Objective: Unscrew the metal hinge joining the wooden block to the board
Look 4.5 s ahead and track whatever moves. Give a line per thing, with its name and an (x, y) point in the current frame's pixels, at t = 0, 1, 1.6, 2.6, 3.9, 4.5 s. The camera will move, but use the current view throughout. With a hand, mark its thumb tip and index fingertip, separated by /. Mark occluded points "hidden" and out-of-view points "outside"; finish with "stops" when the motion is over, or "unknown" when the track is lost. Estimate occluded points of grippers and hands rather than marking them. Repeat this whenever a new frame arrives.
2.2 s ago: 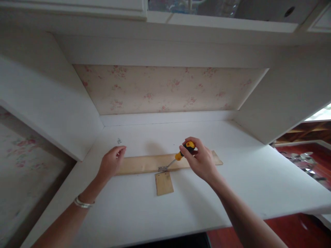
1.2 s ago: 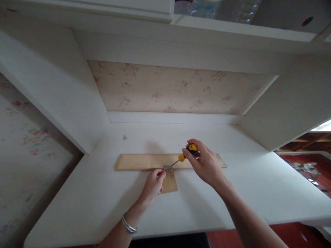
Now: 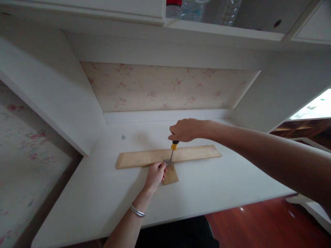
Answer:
right hand: (170, 137)/(177, 135) (170, 140)/(170, 134) (167, 137)/(174, 132) (170, 139)/(174, 135) (170, 141)/(172, 135) (169, 143)/(175, 136)

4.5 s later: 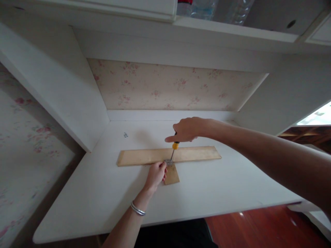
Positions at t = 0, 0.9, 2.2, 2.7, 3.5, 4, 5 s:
right hand: (172, 143)/(178, 136) (173, 143)/(171, 134) (171, 139)/(178, 134) (174, 142)/(172, 133) (174, 142)/(172, 134) (171, 137)/(178, 133) (173, 141)/(174, 132)

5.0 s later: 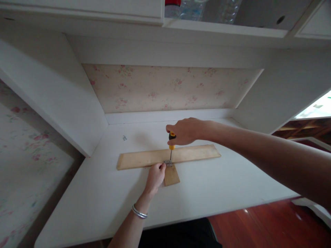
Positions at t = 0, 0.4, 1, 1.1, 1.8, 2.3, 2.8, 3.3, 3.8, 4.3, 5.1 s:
yellow and black screwdriver: (171, 147) (173, 147) (172, 147) (173, 147) (173, 147) (173, 145) (175, 147) (174, 146) (172, 147) (173, 144) (209, 147)
left hand: (165, 164)/(166, 171) (165, 164)/(166, 171) (165, 165)/(166, 170) (165, 165)/(166, 170) (162, 165)/(163, 169) (171, 161)/(171, 161) (170, 163)/(171, 162) (168, 163)/(170, 163) (164, 167)/(164, 164) (170, 162)/(169, 164) (175, 158)/(174, 162)
right hand: (170, 142)/(171, 133) (168, 140)/(176, 134) (170, 144)/(167, 132) (168, 140)/(171, 131) (170, 142)/(169, 132) (170, 140)/(169, 133) (175, 142)/(169, 136) (172, 140)/(171, 136) (173, 143)/(166, 136) (180, 137)/(173, 137) (221, 146)/(219, 141)

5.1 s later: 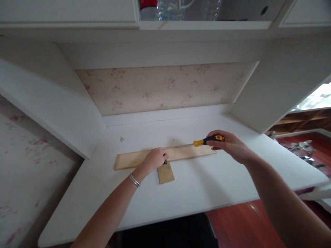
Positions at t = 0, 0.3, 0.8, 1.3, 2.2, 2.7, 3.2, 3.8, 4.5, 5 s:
yellow and black screwdriver: (198, 143) (200, 154) (193, 161) (190, 160) stops
metal hinge: (165, 163) (162, 161) (162, 161) (162, 161) (162, 161) (162, 161) (163, 162) (164, 161) (112, 141) (114, 140)
small metal screw: (166, 159) (162, 148) (118, 145) (122, 139) hidden hidden hidden hidden hidden hidden
left hand: (167, 156)/(167, 159) (162, 148)/(162, 149) (118, 145)/(118, 145) (121, 140)/(121, 138) (121, 139)/(122, 140) (124, 138)/(126, 138) (162, 164)/(162, 159) (161, 161)/(162, 162) (110, 140)/(111, 140) unknown
right hand: (208, 142)/(208, 137) (211, 154)/(211, 151) (204, 166)/(205, 164) (201, 164)/(202, 163) stops

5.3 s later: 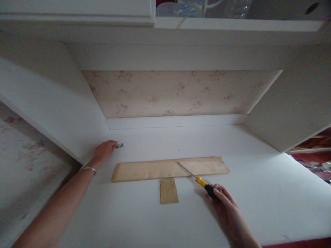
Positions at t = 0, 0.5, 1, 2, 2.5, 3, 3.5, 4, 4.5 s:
yellow and black screwdriver: (201, 181) (200, 182) (201, 181) (201, 178) (204, 180) (204, 179) (157, 154) (142, 149) (145, 148)
long wooden board: (171, 168) (171, 169) (164, 152) (142, 131) stops
small wooden block: (169, 191) (169, 191) (169, 191) (169, 191) (169, 191) (151, 159) (134, 141) (133, 141) (131, 142)
left hand: (116, 144)/(119, 144) (149, 183)/(156, 166) (145, 159)/(153, 149) (127, 136)/(134, 130) (165, 196)/(171, 176) (149, 165)/(154, 159) (130, 148)/(133, 147) (129, 149)/(132, 146) (137, 161)/(140, 156)
right hand: (215, 190)/(215, 187) (216, 192)/(216, 188) (216, 190)/(216, 187) (215, 187)/(215, 184) (218, 190)/(214, 182) (218, 191)/(213, 184) (160, 163)/(157, 160) (140, 162)/(139, 155) (141, 161)/(139, 155)

